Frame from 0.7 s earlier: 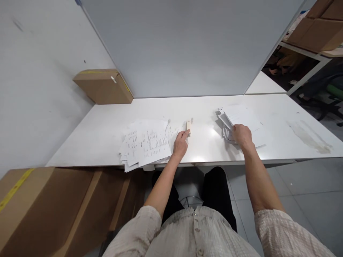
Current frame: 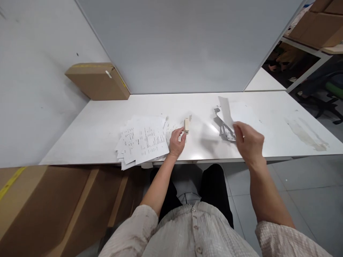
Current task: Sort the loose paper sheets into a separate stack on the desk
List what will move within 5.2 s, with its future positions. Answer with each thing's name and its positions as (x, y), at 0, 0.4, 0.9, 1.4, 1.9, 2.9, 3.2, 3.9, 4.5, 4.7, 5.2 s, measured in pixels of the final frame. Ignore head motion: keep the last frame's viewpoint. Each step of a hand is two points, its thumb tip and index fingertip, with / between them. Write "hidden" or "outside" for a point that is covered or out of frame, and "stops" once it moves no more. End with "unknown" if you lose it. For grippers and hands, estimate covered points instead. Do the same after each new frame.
white sheet with faint print: (227, 116) (201, 143) (197, 143) (183, 150) (183, 144) (181, 132) (180, 148) (189, 143) hidden hidden hidden
white sheet with printed box form: hidden (245, 124) (239, 119) (204, 143) (197, 145) (215, 137) (244, 121) (240, 123) stops
blank white sheet: hidden hidden hidden hidden hidden (196, 150) (197, 145) (228, 139) (196, 150) (196, 143) (198, 137)
left hand: (185, 134)/(184, 127) (185, 140)/(183, 141) (184, 138)/(183, 138) (183, 138)/(185, 137) (183, 139)/(186, 137) (182, 139)/(183, 142) (182, 138)/(183, 141) (179, 137)/(179, 140) (182, 138)/(182, 139) stops
right hand: (236, 127)/(231, 126) (225, 133)/(222, 136) (238, 126)/(237, 127) (221, 136)/(222, 143) (209, 139)/(212, 138) (232, 135)/(230, 136) (263, 113)/(263, 113) (241, 140)/(241, 146) (210, 140)/(204, 141) (208, 141)/(207, 139) (209, 139)/(208, 137)

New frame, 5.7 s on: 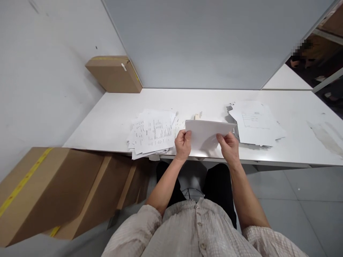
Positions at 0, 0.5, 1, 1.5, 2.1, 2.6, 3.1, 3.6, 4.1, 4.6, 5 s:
white sheet with printed box form: (255, 123) (255, 123) (255, 123) (255, 123) (255, 123) (255, 123) (255, 123) (252, 119) (219, 135) (208, 142) (207, 143)
blank white sheet: (208, 135) (211, 133) (214, 156) (210, 146) (209, 145) (215, 143) (160, 130) stops
left hand: (190, 131)/(189, 136) (193, 131)/(190, 140) (198, 143)/(196, 149) (190, 131)/(197, 123) (189, 133)/(197, 126) unknown
right hand: (218, 134)/(217, 130) (222, 135)/(221, 135) (224, 150)/(223, 149) (217, 140)/(217, 140) (217, 140)/(217, 140) (225, 134)/(223, 132) (183, 119)/(185, 118) (238, 128)/(245, 126) (231, 138)/(227, 139) (238, 125)/(238, 124) (245, 124)/(245, 126)

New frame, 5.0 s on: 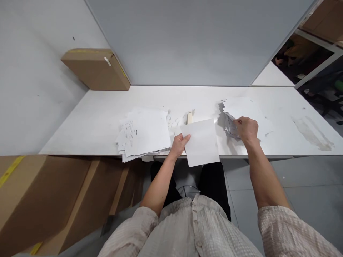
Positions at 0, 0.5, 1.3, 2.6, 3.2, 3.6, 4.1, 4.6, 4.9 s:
white sheet with printed box form: (200, 142) (198, 144) (185, 145) (180, 130) (216, 134) (208, 149) (206, 150) (202, 146) (201, 146)
printed sheet with dark corner marks: (244, 116) (233, 124) (201, 144) (199, 142) hidden hidden hidden hidden hidden
left hand: (190, 136)/(192, 134) (188, 134)/(191, 135) (186, 132)/(191, 133) (188, 135)/(190, 132) (205, 145)/(204, 135) (194, 134)/(197, 134) (193, 138)/(193, 138) (186, 133)/(187, 129) (186, 131)/(187, 126)
right hand: (236, 121)/(235, 123) (250, 116)/(246, 123) (213, 133)/(215, 138) (211, 128)/(211, 130) (226, 136)/(222, 128) (220, 143)/(214, 138) (213, 141)/(211, 141) (205, 134)/(206, 134) (206, 132)/(206, 132)

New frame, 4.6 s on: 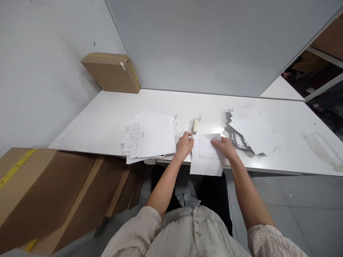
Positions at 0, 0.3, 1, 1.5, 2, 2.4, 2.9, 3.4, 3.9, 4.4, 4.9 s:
white sheet with printed box form: (207, 154) (206, 153) (206, 153) (207, 143) (158, 137) stops
sheet with black marks and stripe: hidden hidden hidden (250, 133) (250, 133) (250, 129) (245, 124) (210, 152) (209, 151) (193, 149) hidden
sheet with dense printed table: hidden hidden hidden hidden hidden hidden hidden (253, 128) (255, 125) (212, 148) (207, 147)
left hand: (192, 139)/(192, 135) (192, 137)/(193, 133) (191, 137)/(196, 130) unknown
right hand: (211, 142)/(212, 142) (212, 140)/(212, 140) (211, 139)/(211, 139) (210, 124)/(209, 120) (188, 118)/(189, 112) (240, 134)/(246, 127) (251, 133)/(246, 133) (239, 130)/(244, 128) (280, 128)/(272, 129) (229, 142)/(227, 145) (221, 143)/(219, 142)

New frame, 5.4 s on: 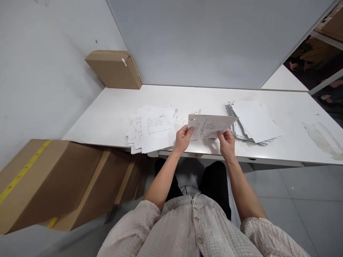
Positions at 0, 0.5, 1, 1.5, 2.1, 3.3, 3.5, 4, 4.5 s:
sheet with dense printed table: (210, 127) (204, 139) (203, 135) (201, 134) (200, 131) (204, 147) (206, 150) (207, 149) (207, 152)
left hand: (195, 127)/(196, 129) (194, 127)/(194, 121) (194, 128)/(196, 124) (193, 129)/(196, 124) (188, 129)/(187, 124) (198, 138)/(196, 144) (199, 139)/(198, 145) (199, 140)/(198, 146) (199, 141)/(193, 149)
right hand: (220, 131)/(219, 130) (219, 141)/(218, 140) (218, 136)/(218, 136) (217, 135)/(217, 136) (216, 142)/(214, 141) (216, 148)/(215, 145) (219, 149)/(218, 145) (221, 149)/(220, 146) (218, 150)/(218, 147)

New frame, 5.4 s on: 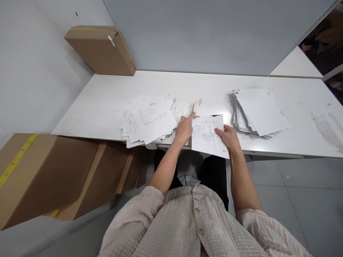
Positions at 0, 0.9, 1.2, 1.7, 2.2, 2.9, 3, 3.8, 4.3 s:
sheet with dense printed table: (209, 136) (170, 123) (145, 122) stops
white sheet with thin lines: (261, 111) (261, 111) (261, 111) (261, 111) (260, 109) (210, 134) (209, 134) (206, 135) (197, 138)
white sheet with faint print: hidden hidden hidden hidden hidden (265, 111) (265, 111) (258, 107) (223, 130)
left hand: (194, 121)/(194, 113) (183, 135)/(184, 125) (180, 140)/(184, 130) (176, 133)/(181, 126) (199, 134)/(204, 129) (194, 128)/(197, 124) (193, 128)/(195, 126) (196, 127)/(197, 126) (194, 125)/(197, 127)
right hand: (216, 130)/(215, 128) (185, 109)/(184, 106) (166, 108)/(171, 103) (245, 115)/(254, 108) (247, 115)/(250, 115) (230, 128)/(224, 132) (233, 120)/(228, 124) (249, 113)/(249, 116) (240, 124)/(238, 127)

